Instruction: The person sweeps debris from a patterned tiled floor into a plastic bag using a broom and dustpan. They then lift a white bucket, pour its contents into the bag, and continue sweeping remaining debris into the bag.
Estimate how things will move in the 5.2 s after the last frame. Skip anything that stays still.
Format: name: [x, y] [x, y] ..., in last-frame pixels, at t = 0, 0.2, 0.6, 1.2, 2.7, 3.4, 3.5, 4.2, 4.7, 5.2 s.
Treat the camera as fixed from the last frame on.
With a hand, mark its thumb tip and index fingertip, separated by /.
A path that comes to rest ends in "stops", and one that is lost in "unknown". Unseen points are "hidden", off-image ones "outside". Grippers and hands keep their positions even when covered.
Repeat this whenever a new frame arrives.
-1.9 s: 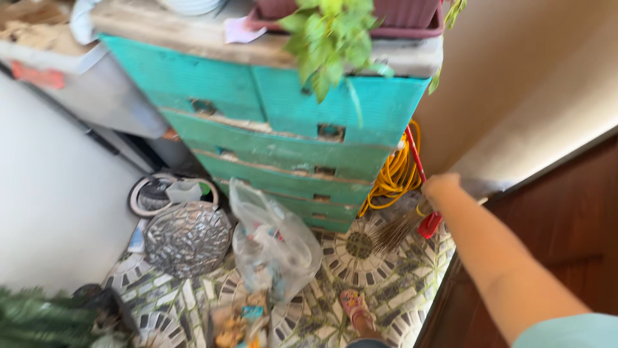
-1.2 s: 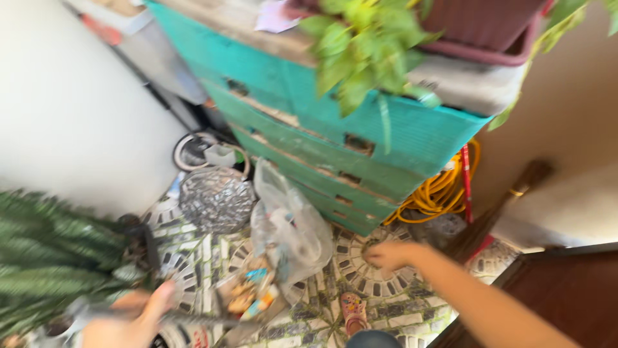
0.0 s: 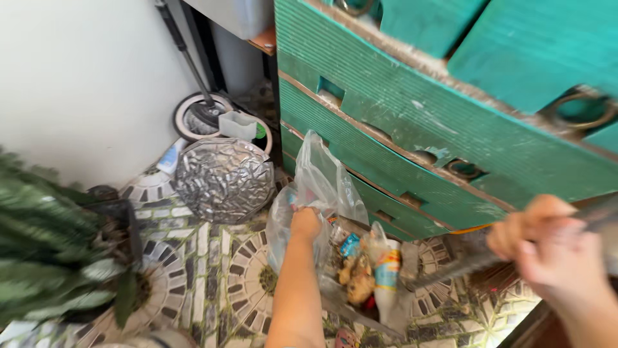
long-handled metal dustpan: [369, 276] [379, 277] [375, 276] [350, 238] [333, 275] [341, 217] [340, 215] [340, 228] [354, 216] [352, 224]
translucent plastic bag: [314, 198] [311, 204] [314, 205] [289, 221] [323, 232] [298, 204] [296, 203] [283, 224] [285, 225] [294, 195]
left hand: [322, 212]/[320, 208] [328, 188]/[324, 181] [329, 189]/[326, 185] [279, 243]/[282, 228] [292, 208]/[291, 186] [288, 247]/[280, 235] [286, 243]/[279, 234] [288, 255]/[284, 241] [288, 248]/[283, 234] [281, 236]/[276, 227]
right hand: [524, 231]/[532, 237] [541, 255]/[563, 246] [545, 247]/[568, 233] [488, 136]/[484, 159] outside/[307, 344] [233, 254]/[235, 234] [225, 255]/[230, 235] [143, 329]/[158, 307] [136, 315]/[153, 293] [207, 242]/[220, 223]

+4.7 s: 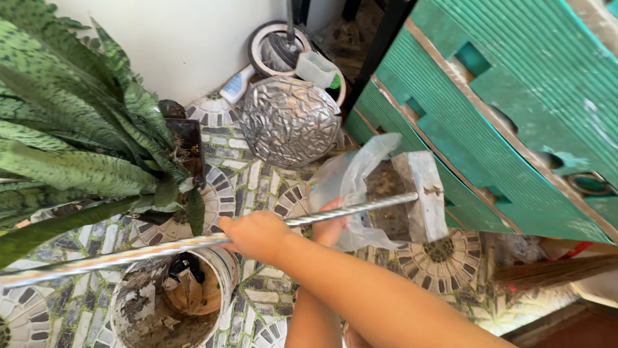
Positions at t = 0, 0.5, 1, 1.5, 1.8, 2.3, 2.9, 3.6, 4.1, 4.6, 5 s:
long-handled metal dustpan: [406, 198] [425, 209] [537, 297] [481, 292] [468, 271] [485, 260] [467, 263] stops
translucent plastic bag: [348, 193] [358, 165] [355, 193] [373, 191] [370, 189] [385, 205] [363, 188] [354, 205] [332, 219] [344, 202] [344, 202]
left hand: [348, 216]/[343, 201] [341, 203]/[336, 193] [340, 195]/[341, 188] [356, 196]/[355, 188] [353, 193]/[351, 188] [367, 209]/[369, 200] [369, 201]/[364, 193] [292, 267]/[275, 258] [255, 330]/[239, 332] [213, 338]/outside [201, 329]/[185, 344]
right hand: [223, 249]/[238, 232] [322, 201]/[337, 186] [551, 269]/[576, 262] [596, 330]/[596, 333] [563, 281]/[584, 294] [582, 275]/[595, 278] [379, 232]/[383, 199] [384, 198]/[389, 186] [323, 219]/[319, 202] [243, 313]/[237, 292] [249, 313]/[247, 289]

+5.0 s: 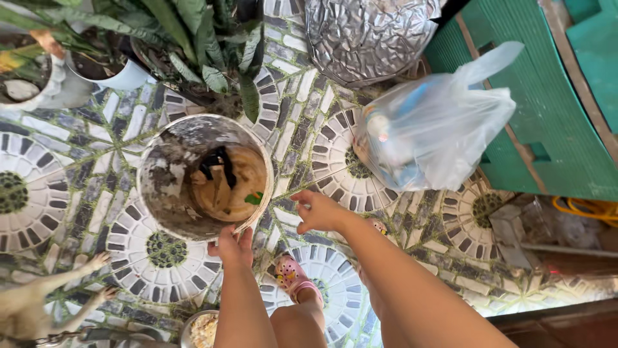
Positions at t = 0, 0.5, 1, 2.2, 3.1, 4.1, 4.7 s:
translucent plastic bag: [430, 130] [430, 130] [430, 130] [435, 96] [392, 105] [382, 126] [371, 117]
white paint bucket: [205, 177] [314, 209] [473, 226] [573, 154] [527, 112] [517, 77] [515, 49]
left hand: [233, 231]/[212, 243] [305, 228]/[276, 238] [499, 256]/[421, 241] [405, 129]/[412, 118] [381, 113]/[379, 114] [374, 91]/[360, 86] [370, 126]/[368, 129]
right hand: [298, 225]/[295, 200] [351, 236]/[372, 215] [518, 259]/[503, 246] [528, 143]/[529, 154] [434, 137]/[470, 128] [432, 131]/[470, 108] [438, 93]/[467, 89]

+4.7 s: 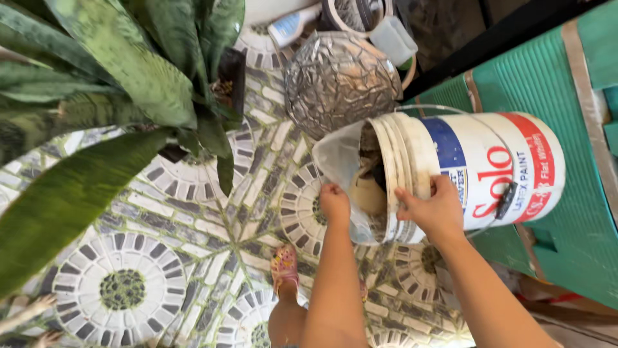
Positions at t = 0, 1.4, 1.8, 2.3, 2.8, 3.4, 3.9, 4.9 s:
translucent plastic bag: [343, 179] [336, 219] [351, 208] [409, 175] [444, 219] [483, 250] [472, 221] [458, 210]
white paint bucket: [462, 176] [466, 224] [498, 220] [556, 273] [523, 331] [421, 338] [302, 231] [275, 162]
left hand: [341, 188]/[339, 189] [370, 216]/[364, 194] [379, 206]/[375, 184] [370, 208]/[374, 186] [411, 194]/[413, 174] [431, 195]/[434, 170] [434, 181]/[442, 158] [389, 175]/[387, 154]
right hand: [401, 196]/[424, 193] [411, 222]/[436, 212] [429, 214]/[451, 205] [461, 246]/[472, 249] [498, 330]/[490, 332] outside/[414, 347] [311, 237]/[305, 230] [401, 236]/[402, 219]

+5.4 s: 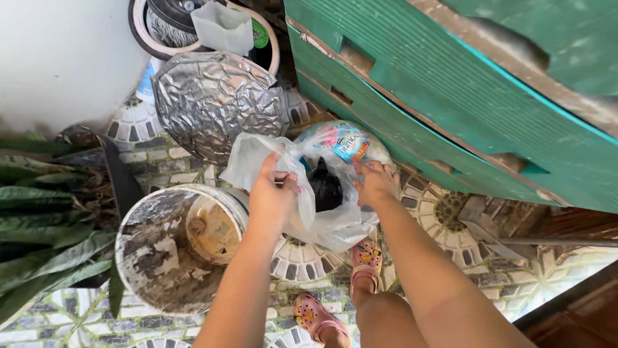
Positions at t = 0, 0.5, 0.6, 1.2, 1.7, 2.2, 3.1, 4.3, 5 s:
translucent plastic bag: [319, 184] [342, 181] [339, 181] [339, 177] [341, 164] [332, 162] [335, 170] [338, 163] [328, 174]
left hand: [292, 175]/[279, 148] [315, 174]/[299, 151] [320, 178]/[307, 153] [368, 176]/[378, 141] [378, 153]/[381, 151] [362, 147]/[366, 140] [360, 200]/[360, 180] [382, 172]/[379, 169] [403, 174]/[396, 161]
right hand: [356, 184]/[355, 164] [424, 190]/[430, 168] [425, 190]/[430, 167] [399, 182]/[399, 164] [414, 160]/[417, 147] [376, 209]/[379, 200] [389, 188]/[395, 173] [394, 215]/[388, 196] [388, 178]/[393, 165]

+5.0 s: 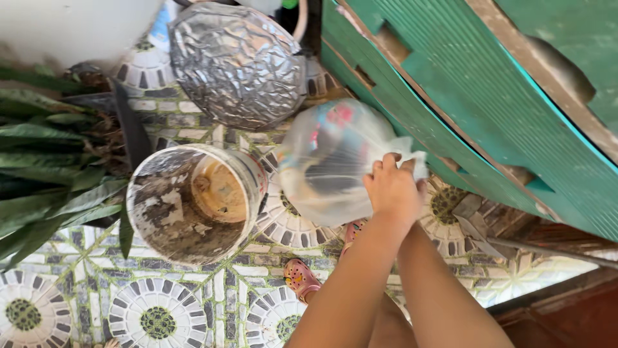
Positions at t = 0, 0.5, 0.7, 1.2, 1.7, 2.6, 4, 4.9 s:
translucent plastic bag: [336, 162] [348, 174] [358, 192] [370, 202] [377, 229] [354, 217] [383, 184] [272, 232]
left hand: [412, 180]/[407, 165] [279, 265]/[279, 248] [252, 316]/[254, 298] outside outside [147, 317]/[149, 288] [275, 187]/[280, 184] [203, 331]/[201, 317]
right hand: [393, 174]/[401, 161] [409, 178]/[419, 161] [421, 179]/[430, 159] [460, 184]/[468, 159] [463, 190]/[468, 164] [423, 196]/[429, 175] [466, 224]/[480, 203] [405, 120]/[398, 71]

